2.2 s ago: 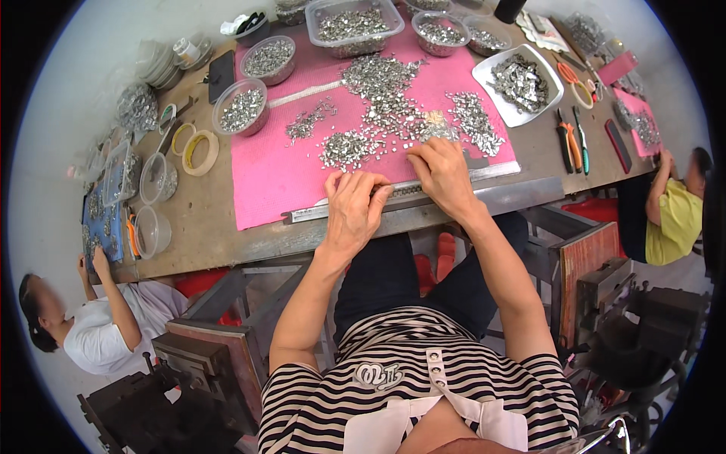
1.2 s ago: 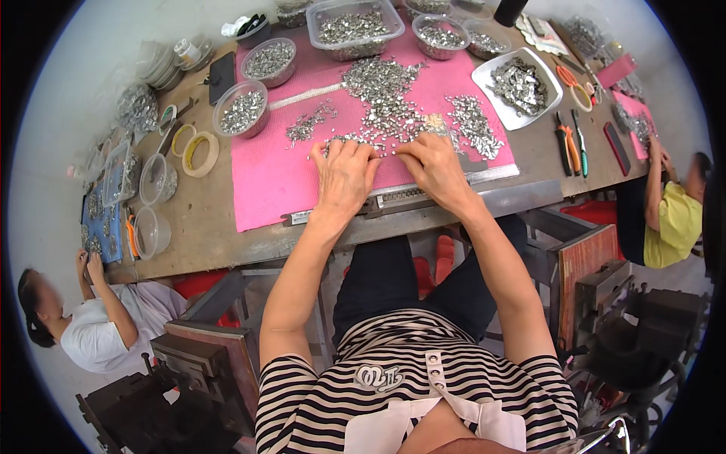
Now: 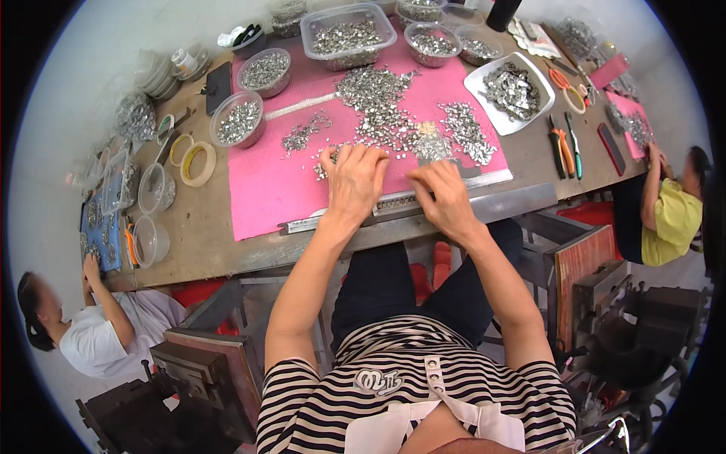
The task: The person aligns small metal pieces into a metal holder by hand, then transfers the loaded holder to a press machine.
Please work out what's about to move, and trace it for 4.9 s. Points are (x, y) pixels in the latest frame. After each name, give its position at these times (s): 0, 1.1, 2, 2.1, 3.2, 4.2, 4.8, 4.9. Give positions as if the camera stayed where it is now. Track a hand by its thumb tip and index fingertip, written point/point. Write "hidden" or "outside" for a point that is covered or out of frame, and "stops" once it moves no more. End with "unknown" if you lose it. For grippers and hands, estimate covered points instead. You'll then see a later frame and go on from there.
left hand: (386, 161)/(385, 157) (384, 167)/(381, 163) (404, 189)/(405, 181) (402, 181)/(403, 174) (415, 185)/(414, 179) (405, 196)/(405, 189) (415, 196)/(411, 187) (420, 197)/(412, 185)
right hand: (416, 182)/(412, 174) (406, 162)/(400, 156) (423, 199)/(426, 193) (422, 199)/(425, 193) (428, 158)/(429, 154) (407, 149)/(411, 146) (430, 186)/(433, 186) (433, 190)/(435, 188)

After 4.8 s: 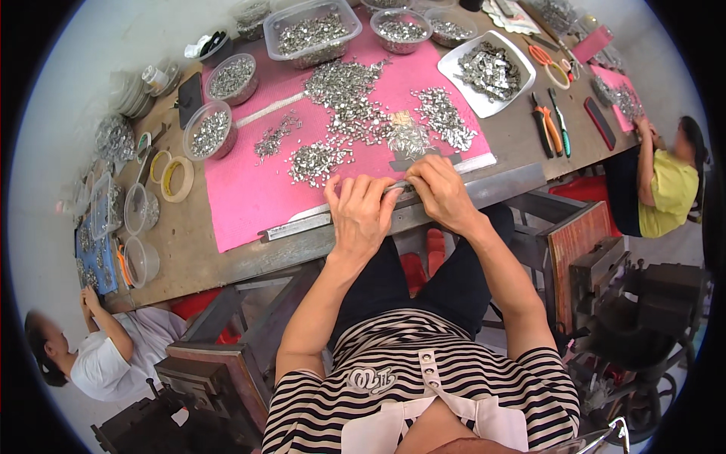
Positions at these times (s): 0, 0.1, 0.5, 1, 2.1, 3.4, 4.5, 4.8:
long shiny metal strip: (298, 226) (298, 226) (298, 226) (300, 224) (387, 202) (376, 205) stops
dark slotted metal holder: (402, 195) (402, 195) (402, 195) (384, 208) (404, 201) (379, 209) stops
left hand: (395, 190)/(389, 181) (400, 190)/(391, 179) (362, 199)/(357, 188) (284, 237)/(269, 222) (392, 213)/(392, 193) (366, 91)/(369, 85) (372, 175)/(370, 171) (371, 172)/(368, 167)
right hand: (409, 178)/(412, 177) (413, 182)/(414, 180) (412, 183)/(411, 178) (421, 174)/(425, 169) (430, 180)/(427, 172) (416, 183)/(418, 178) (394, 179)/(391, 173) (386, 173)/(386, 168)

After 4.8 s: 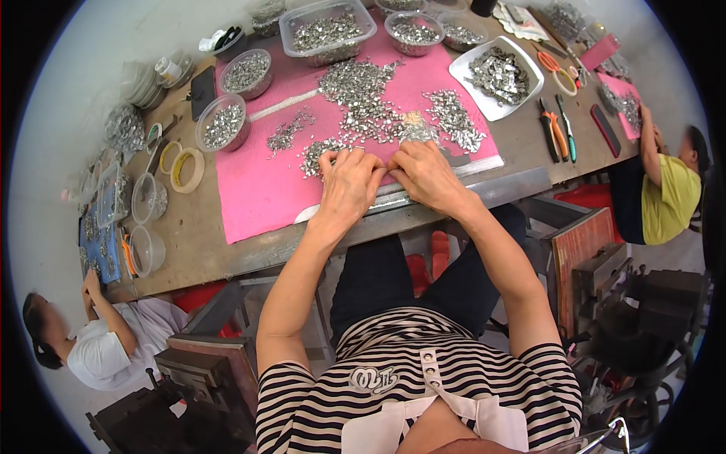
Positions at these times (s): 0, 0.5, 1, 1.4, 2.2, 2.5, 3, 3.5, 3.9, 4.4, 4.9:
long shiny metal strip: (386, 201) (386, 201) (386, 201) (386, 201) hidden hidden (409, 196) (399, 200) stops
dark slotted metal holder: (388, 205) (388, 205) (388, 205) (388, 205) hidden hidden (410, 200) (401, 204) stops
left hand: (379, 170)/(377, 166) (382, 170)/(379, 167) (383, 175)/(381, 170) (379, 176)/(378, 172) (398, 197)/(398, 192) (399, 197)/(399, 192) (404, 204)/(402, 198) (412, 155)/(411, 149) (404, 156)/(400, 153) (409, 160)/(407, 156) (386, 170)/(398, 159)
right hand: (394, 171)/(395, 167) (415, 191)/(420, 189) (412, 192)/(415, 192) (415, 193)/(415, 192) (410, 198)/(413, 191) (411, 199)/(411, 191) (426, 188)/(426, 184) (424, 188)/(426, 185) (424, 189)/(426, 186) (424, 188)/(425, 183) (424, 161)/(418, 153)

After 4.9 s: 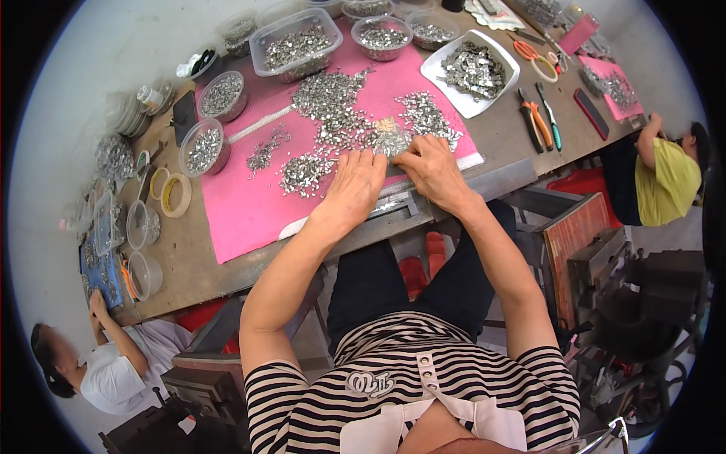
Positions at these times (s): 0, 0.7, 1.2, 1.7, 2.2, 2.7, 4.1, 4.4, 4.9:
long shiny metal strip: (380, 208) (380, 208) (380, 208) (380, 208) (366, 208) (362, 212) (382, 207) (383, 204) (376, 205)
dark slotted metal holder: (382, 212) (382, 212) (382, 212) (382, 212) (366, 213) (362, 217) (382, 212) (383, 209) (375, 208)
left hand: (367, 178)/(378, 166) (366, 180)/(374, 168) (372, 170)/(382, 164) (370, 179)/(379, 169) (380, 205)/(382, 188) (386, 210)/(397, 194) (381, 218)/(379, 203) (383, 220)/(382, 204) (381, 218)/(373, 197)
right hand: (405, 165)/(398, 159) (399, 200)/(402, 196) (399, 206)/(397, 200) (390, 160)/(391, 158) (401, 190)/(404, 188) (400, 198)/(403, 193) (397, 167)/(392, 161) (385, 71)/(387, 69) (381, 100)/(385, 97)

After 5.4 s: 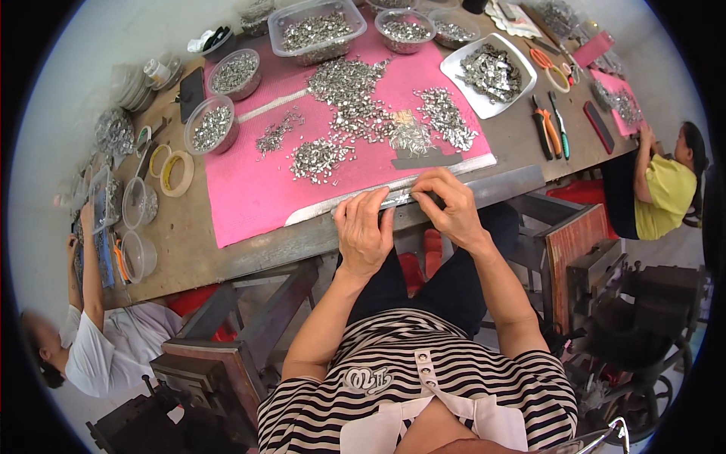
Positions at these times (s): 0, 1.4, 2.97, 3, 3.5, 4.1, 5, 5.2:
long shiny metal strip: (388, 201) (347, 211) stops
dark slotted metal holder: (390, 205) (346, 219) stops
left hand: (389, 209)/(383, 187) (333, 182)/(332, 177) (332, 184)/(329, 182) (333, 183)/(330, 180) (333, 189)/(333, 188) (349, 209)/(346, 204) stops
right hand: (416, 195)/(417, 190) (337, 162)/(341, 160) (365, 205)/(365, 201) (366, 206)/(365, 202) (366, 205)/(366, 200) (368, 212)/(363, 203) (334, 163)/(334, 160) (355, 168)/(356, 165)

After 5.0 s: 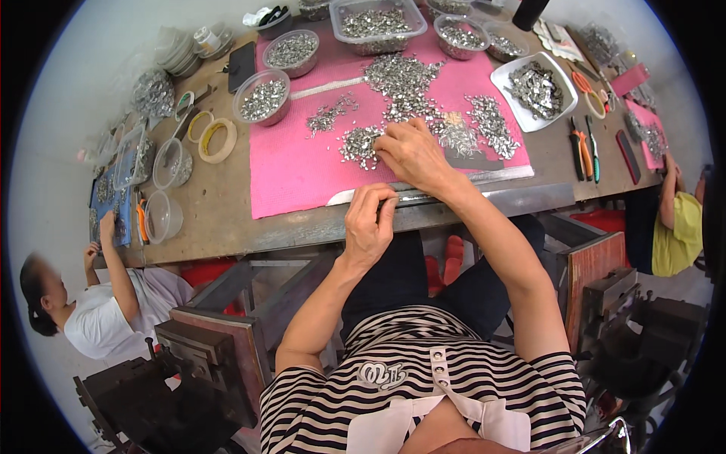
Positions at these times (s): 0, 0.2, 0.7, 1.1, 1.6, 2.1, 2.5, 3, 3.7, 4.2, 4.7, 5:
long shiny metal strip: (413, 195) (413, 195) (413, 195) (402, 196) (398, 200) (416, 195) (416, 195) (416, 195) (416, 195) (416, 195) (416, 195) (404, 198)
dark slotted metal holder: (413, 201) (413, 201) (413, 201) (403, 202) (399, 206) (417, 201) (417, 201) (417, 201) (417, 201) (417, 201) (417, 201) (404, 204)
left hand: (393, 199)/(390, 196) (392, 200)/(390, 196) (395, 202)/(394, 196) (393, 209)/(394, 189) (384, 193)/(378, 177) (316, 119)/(315, 114) (408, 161)/(411, 155) (378, 163)/(384, 156) (393, 180)/(391, 176) (404, 197)/(403, 192) (405, 203)/(409, 194) (385, 175)/(384, 168)
right hand: (381, 153)/(382, 150) (402, 162)/(404, 158) (415, 177)/(416, 173) (414, 197)/(414, 192) (424, 217)/(414, 197) (451, 188)/(442, 177) (453, 172)/(445, 161) (421, 160)/(417, 154) (436, 161)/(438, 160) (433, 163)/(438, 161) (426, 191)/(428, 189) (420, 196)/(423, 194)

